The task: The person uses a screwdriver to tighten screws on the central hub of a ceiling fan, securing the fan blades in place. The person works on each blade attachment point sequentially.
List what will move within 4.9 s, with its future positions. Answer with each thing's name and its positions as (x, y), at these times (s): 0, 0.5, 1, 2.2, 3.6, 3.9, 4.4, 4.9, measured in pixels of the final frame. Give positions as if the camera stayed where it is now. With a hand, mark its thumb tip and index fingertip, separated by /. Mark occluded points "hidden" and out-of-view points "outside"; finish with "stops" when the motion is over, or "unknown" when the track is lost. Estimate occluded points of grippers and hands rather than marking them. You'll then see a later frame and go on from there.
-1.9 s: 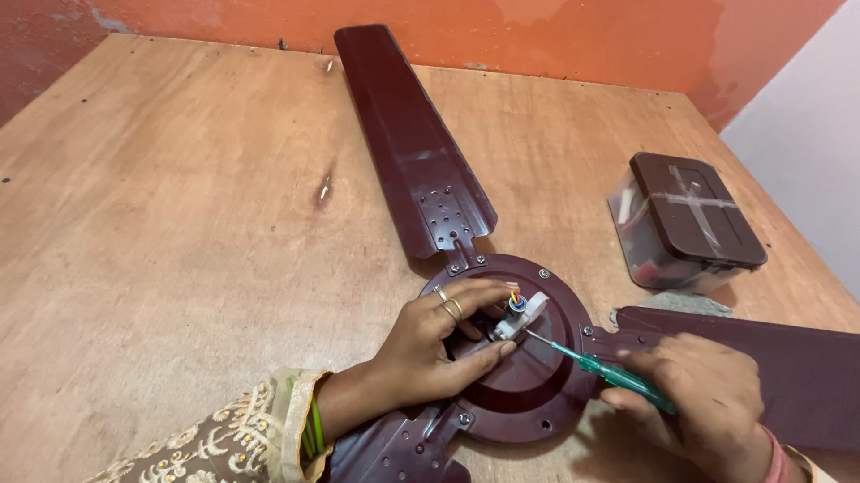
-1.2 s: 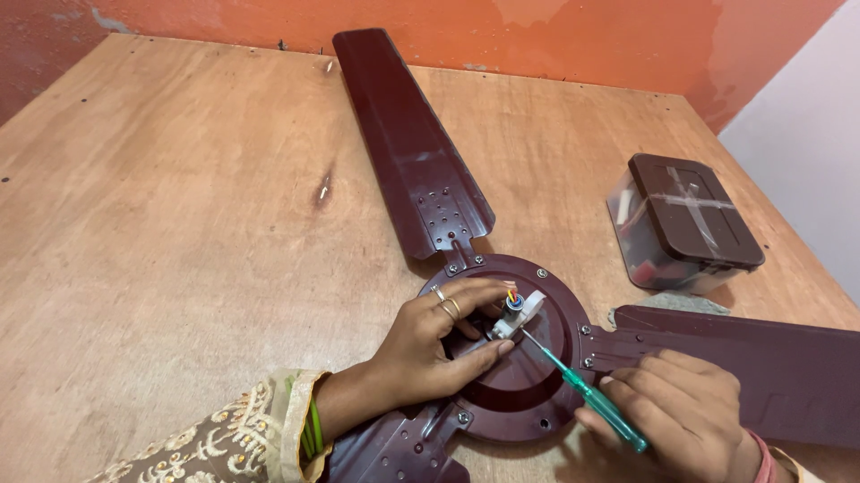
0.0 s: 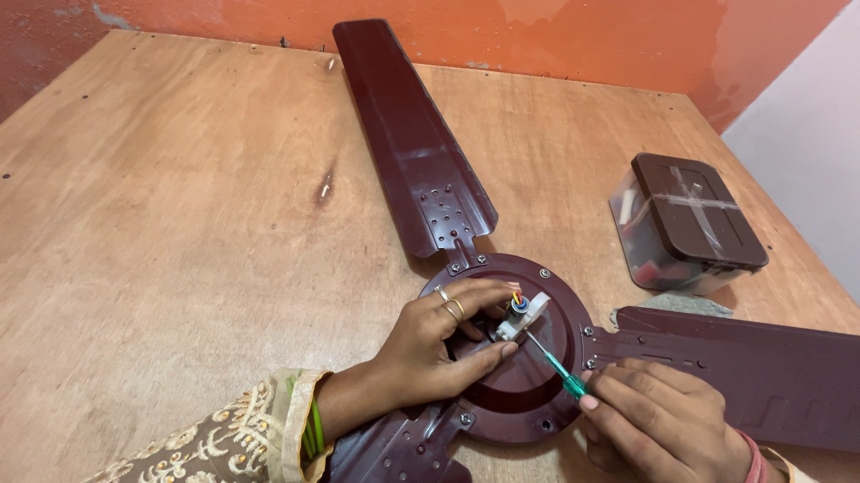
green-handled screwdriver: (572, 386) (574, 383) (597, 378) (597, 373) (595, 385) (594, 381) stops
right hand: (577, 406)/(592, 393) (580, 417)/(598, 389) (587, 383)/(626, 390) (593, 384)/(616, 387) (605, 386)/(634, 388) (601, 378)/(630, 386) stops

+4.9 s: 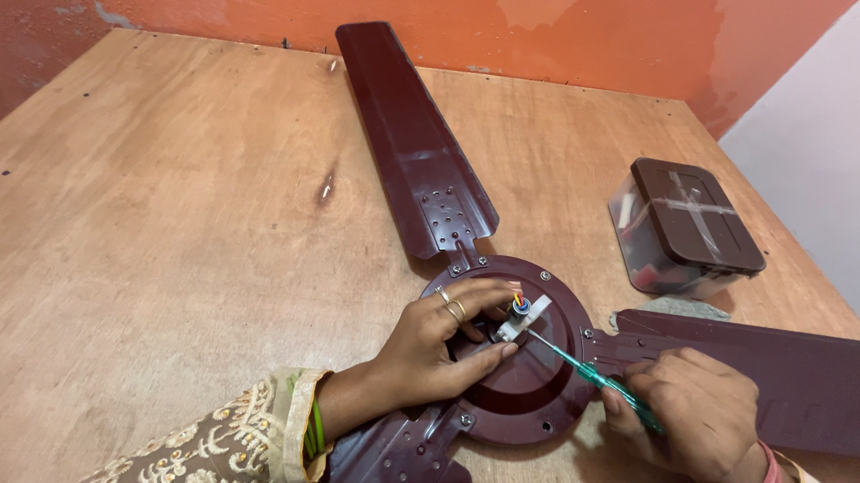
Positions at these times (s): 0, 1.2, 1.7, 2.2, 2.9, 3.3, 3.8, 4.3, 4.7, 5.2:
green-handled screwdriver: (597, 378) (584, 371) (592, 364) (581, 377) (565, 376) (566, 376) (565, 378) (557, 372) (551, 373) (549, 370)
right hand: (604, 378)/(631, 387) (594, 388)/(625, 403) (621, 370)/(601, 356) (592, 394)/(595, 369) (585, 412)/(573, 380) (582, 407)/(574, 379) (580, 404)/(573, 380) (573, 406)/(569, 377) (579, 404)/(560, 373) (555, 395)/(567, 373)

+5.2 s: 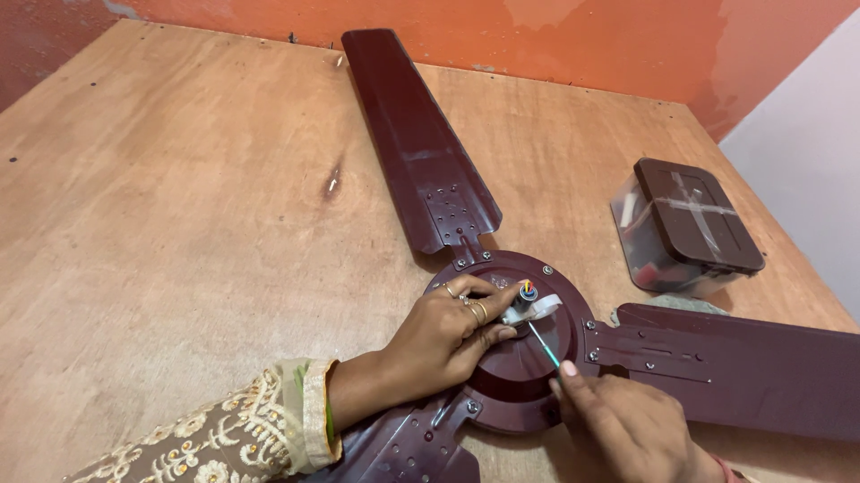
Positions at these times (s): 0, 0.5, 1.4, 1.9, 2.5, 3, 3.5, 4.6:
green-handled screwdriver: (555, 360) (586, 375) (578, 367) (570, 362) (574, 358) (567, 345) (553, 341) (555, 341)
right hand: (560, 385)/(573, 362) (571, 373)/(584, 359) (596, 392)/(586, 355) (594, 402)/(590, 360) (579, 377)/(583, 342) (574, 371)/(576, 334) (596, 370)/(565, 326) (575, 361)/(565, 327)

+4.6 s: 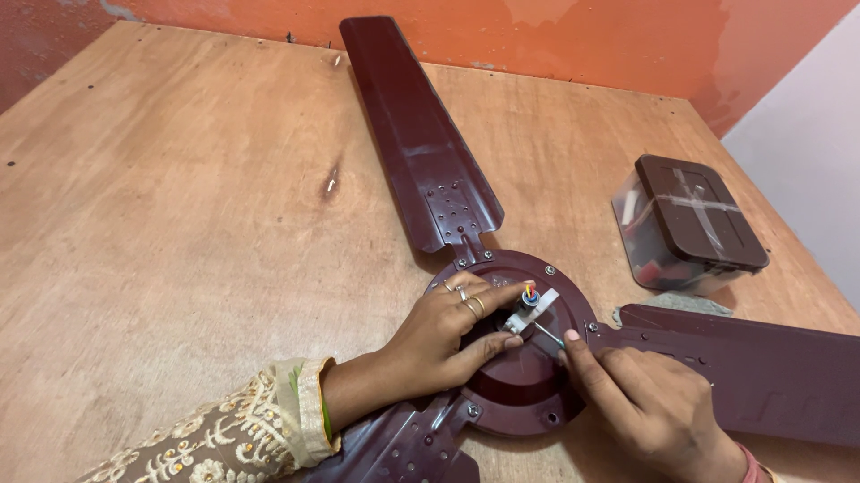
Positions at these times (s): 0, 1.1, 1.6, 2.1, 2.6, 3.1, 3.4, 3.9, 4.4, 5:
green-handled screwdriver: (559, 342) (560, 344) (568, 342) (569, 339) (597, 354) (599, 367) (593, 373) (591, 365) (583, 361) (581, 356)
left hand: (515, 347)/(529, 285) (508, 337)/(527, 288) (514, 335)/(521, 279) (517, 337)/(525, 274) (521, 347)/(518, 285) (518, 351)/(515, 293) (510, 334)/(501, 295) (509, 326)/(509, 276) (513, 328)/(518, 279) (513, 326)/(516, 275)
right hand: (580, 363)/(569, 328) (566, 359)/(571, 340) (572, 352)/(574, 341) (574, 349)/(570, 346) (586, 357)/(584, 341) (587, 403)/(578, 355) (586, 388)/(576, 367) (582, 371)/(590, 347) stops

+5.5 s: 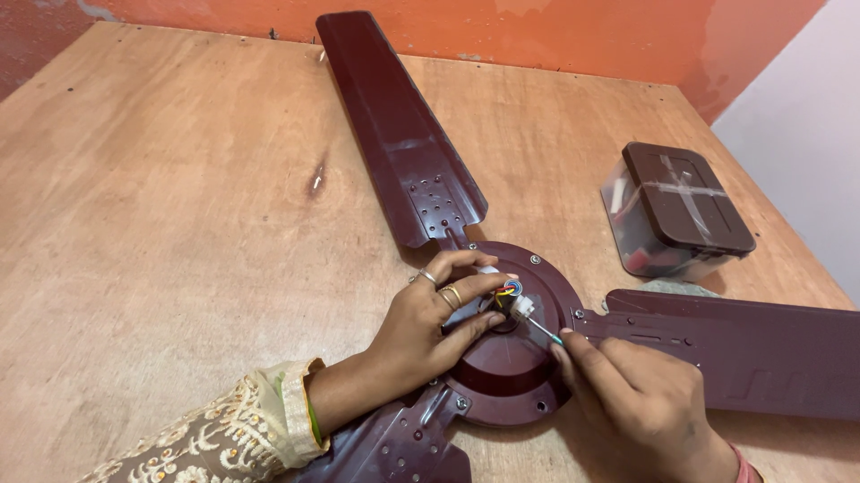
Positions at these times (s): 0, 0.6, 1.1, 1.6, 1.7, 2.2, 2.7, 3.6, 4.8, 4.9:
green-handled screwdriver: (556, 339) (553, 335) (554, 315) (549, 331) (548, 333) (543, 346) (551, 338) (543, 334) (539, 326) (539, 326)
right hand: (563, 354)/(566, 333) (589, 355)/(565, 325) (588, 347)/(564, 308) (575, 359)/(560, 319) (577, 380)/(559, 324) (562, 377)/(553, 338) (564, 358)/(560, 325) (564, 352)/(557, 325) (575, 360)/(549, 317) (579, 363)/(553, 320)

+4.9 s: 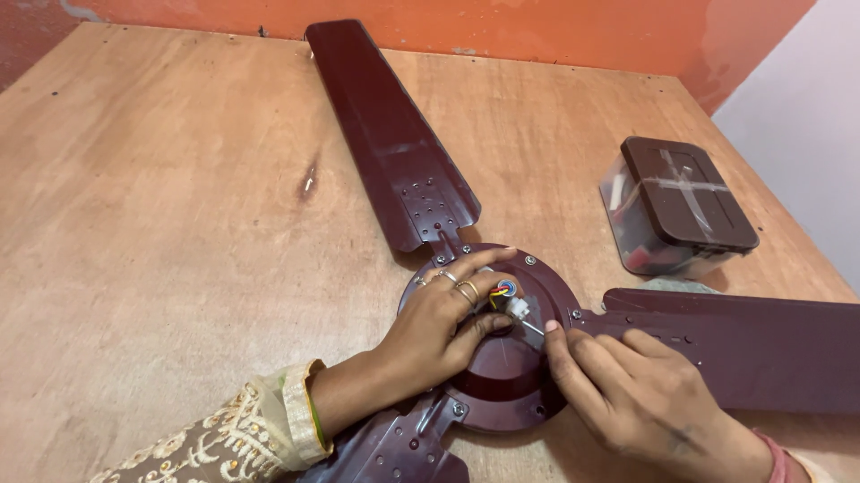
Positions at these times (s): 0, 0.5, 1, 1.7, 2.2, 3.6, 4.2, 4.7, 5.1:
green-handled screwdriver: (540, 333) (538, 333) (547, 341) (561, 348) (557, 348) (544, 331) (537, 329) (541, 333) (560, 398)
right hand: (583, 371)/(554, 327) (572, 366)/(554, 329) (576, 387)/(566, 335) (573, 369)/(557, 329) (566, 365)/(550, 332) (584, 370)/(561, 321) (580, 365)/(552, 320) (564, 358)/(554, 326) (556, 366)/(522, 368)

